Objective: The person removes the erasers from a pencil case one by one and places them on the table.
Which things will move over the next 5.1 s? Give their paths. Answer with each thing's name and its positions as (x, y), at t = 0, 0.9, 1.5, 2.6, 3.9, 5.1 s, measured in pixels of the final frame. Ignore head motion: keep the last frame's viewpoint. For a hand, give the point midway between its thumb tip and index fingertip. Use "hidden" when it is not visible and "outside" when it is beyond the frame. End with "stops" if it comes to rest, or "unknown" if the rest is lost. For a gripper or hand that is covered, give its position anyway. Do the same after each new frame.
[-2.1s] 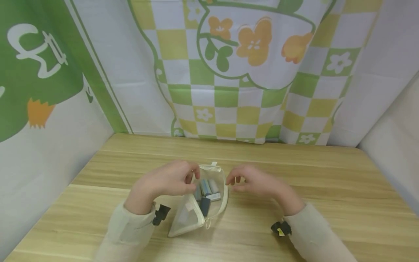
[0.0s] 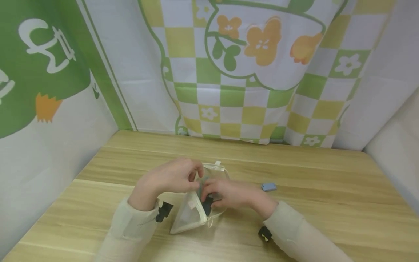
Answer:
black eraser: (208, 205) (209, 205) (209, 204) (209, 201) (226, 199) (239, 198)
right hand: (202, 203) (203, 205) (203, 203) (204, 200) (219, 198) (232, 199)

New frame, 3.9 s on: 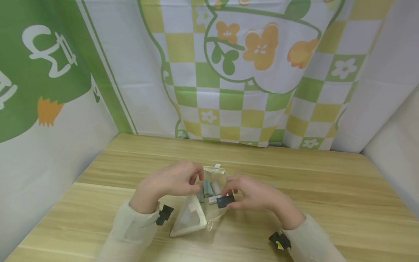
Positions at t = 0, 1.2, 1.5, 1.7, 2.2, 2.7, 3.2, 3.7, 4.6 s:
black eraser: (226, 201) (239, 200) (243, 199) (245, 199) (250, 198) (254, 198) (259, 198) (262, 198) (266, 199)
right hand: (218, 200) (231, 201) (235, 200) (237, 200) (241, 199) (246, 199) (250, 198) (253, 198) (258, 199)

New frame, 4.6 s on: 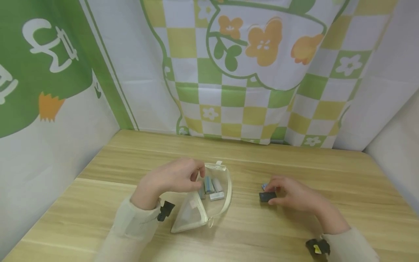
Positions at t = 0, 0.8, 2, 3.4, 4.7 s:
right hand: (259, 197) (261, 198) (261, 202) (241, 193) (204, 196)

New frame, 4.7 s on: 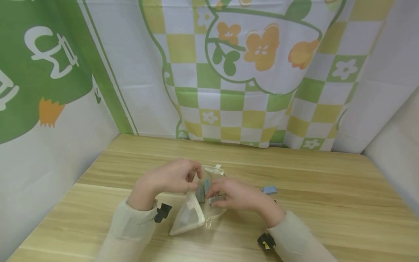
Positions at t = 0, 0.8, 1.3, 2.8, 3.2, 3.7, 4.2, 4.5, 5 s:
long white eraser: hidden hidden hidden (191, 217) (191, 216) (192, 214) (198, 206) (200, 205) (204, 205)
right hand: (204, 200) (196, 204) (194, 205) (192, 206) (193, 206) (193, 205) (196, 202) (198, 200) (203, 201)

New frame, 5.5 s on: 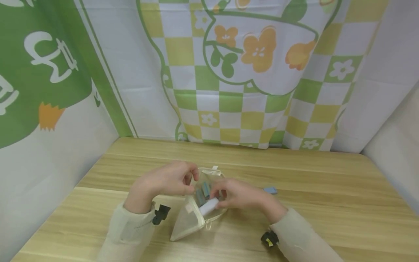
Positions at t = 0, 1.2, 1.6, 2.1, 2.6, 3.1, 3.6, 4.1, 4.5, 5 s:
long white eraser: (209, 207) (223, 206) (228, 206) (233, 205) (237, 203) (241, 199) (245, 196) (250, 190) (255, 187) (264, 185)
right hand: (208, 202) (224, 201) (227, 201) (232, 201) (236, 200) (240, 196) (244, 194) (250, 189) (255, 186) (263, 184)

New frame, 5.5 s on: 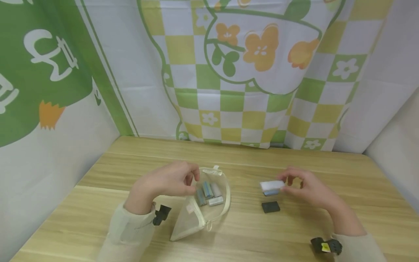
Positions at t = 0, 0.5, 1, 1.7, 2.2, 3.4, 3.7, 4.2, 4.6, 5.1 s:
long white eraser: (272, 186) (279, 188) (287, 192) (289, 195) (289, 197) (289, 200) (287, 200) (287, 200) (287, 200) hidden
right hand: (272, 184) (279, 187) (285, 190) (288, 192) (287, 193) (287, 197) (287, 193) (273, 185) (257, 186) (243, 188)

